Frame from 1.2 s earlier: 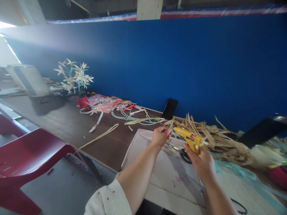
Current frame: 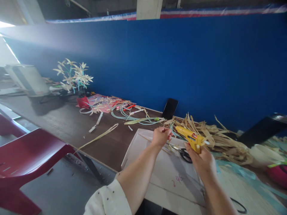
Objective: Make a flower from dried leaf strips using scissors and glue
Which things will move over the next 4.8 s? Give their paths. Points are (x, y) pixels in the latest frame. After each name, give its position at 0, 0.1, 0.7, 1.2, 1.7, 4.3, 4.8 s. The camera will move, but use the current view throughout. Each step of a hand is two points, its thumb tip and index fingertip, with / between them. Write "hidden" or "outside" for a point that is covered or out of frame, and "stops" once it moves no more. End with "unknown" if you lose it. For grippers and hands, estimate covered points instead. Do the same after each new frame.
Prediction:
left hand: (173, 130)/(172, 132) (173, 130)/(172, 131) (172, 131)/(172, 132) (172, 131)/(172, 132) (172, 131)/(172, 133) (174, 134)/(175, 136) (175, 135)/(175, 137)

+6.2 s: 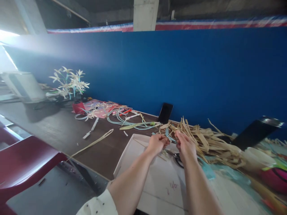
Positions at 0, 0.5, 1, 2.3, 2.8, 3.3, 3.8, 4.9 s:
right hand: (177, 131)/(175, 133) (173, 132)/(172, 135) (174, 133)/(173, 136) (180, 130)/(175, 130) (169, 134)/(170, 132) stops

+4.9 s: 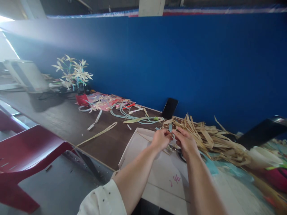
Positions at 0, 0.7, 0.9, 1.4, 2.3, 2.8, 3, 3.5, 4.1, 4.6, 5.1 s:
right hand: (174, 130)/(176, 127) (181, 127)/(178, 127) (178, 128)/(178, 126) (183, 126)/(179, 126) (177, 130)/(177, 132) (179, 128)/(176, 127) (173, 131)/(175, 127) (178, 128)/(175, 127) (175, 130)/(175, 130) (180, 128)/(178, 128) (179, 128)/(179, 131)

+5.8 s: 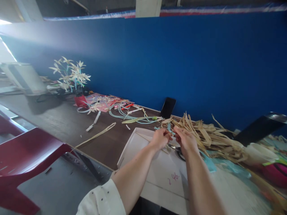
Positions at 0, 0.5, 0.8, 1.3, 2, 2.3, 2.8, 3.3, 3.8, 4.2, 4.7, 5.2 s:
right hand: (176, 126)/(175, 129) (181, 125)/(175, 127) (173, 128)/(172, 130) (176, 126)/(171, 127) (177, 128)/(176, 130) (172, 129)/(172, 131) (172, 129)/(171, 129) (171, 130)/(172, 130) (170, 130)/(170, 129) (175, 128)/(172, 128) (173, 129)/(173, 130) (175, 127)/(173, 128)

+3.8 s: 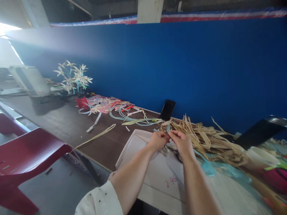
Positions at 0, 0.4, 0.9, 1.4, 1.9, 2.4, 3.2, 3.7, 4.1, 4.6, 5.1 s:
right hand: (169, 132)/(169, 131) (174, 130)/(171, 130) (172, 131)/(172, 132) (174, 129)/(172, 130) (172, 131)/(171, 133) (175, 128)/(171, 127) (170, 132)/(170, 129) stops

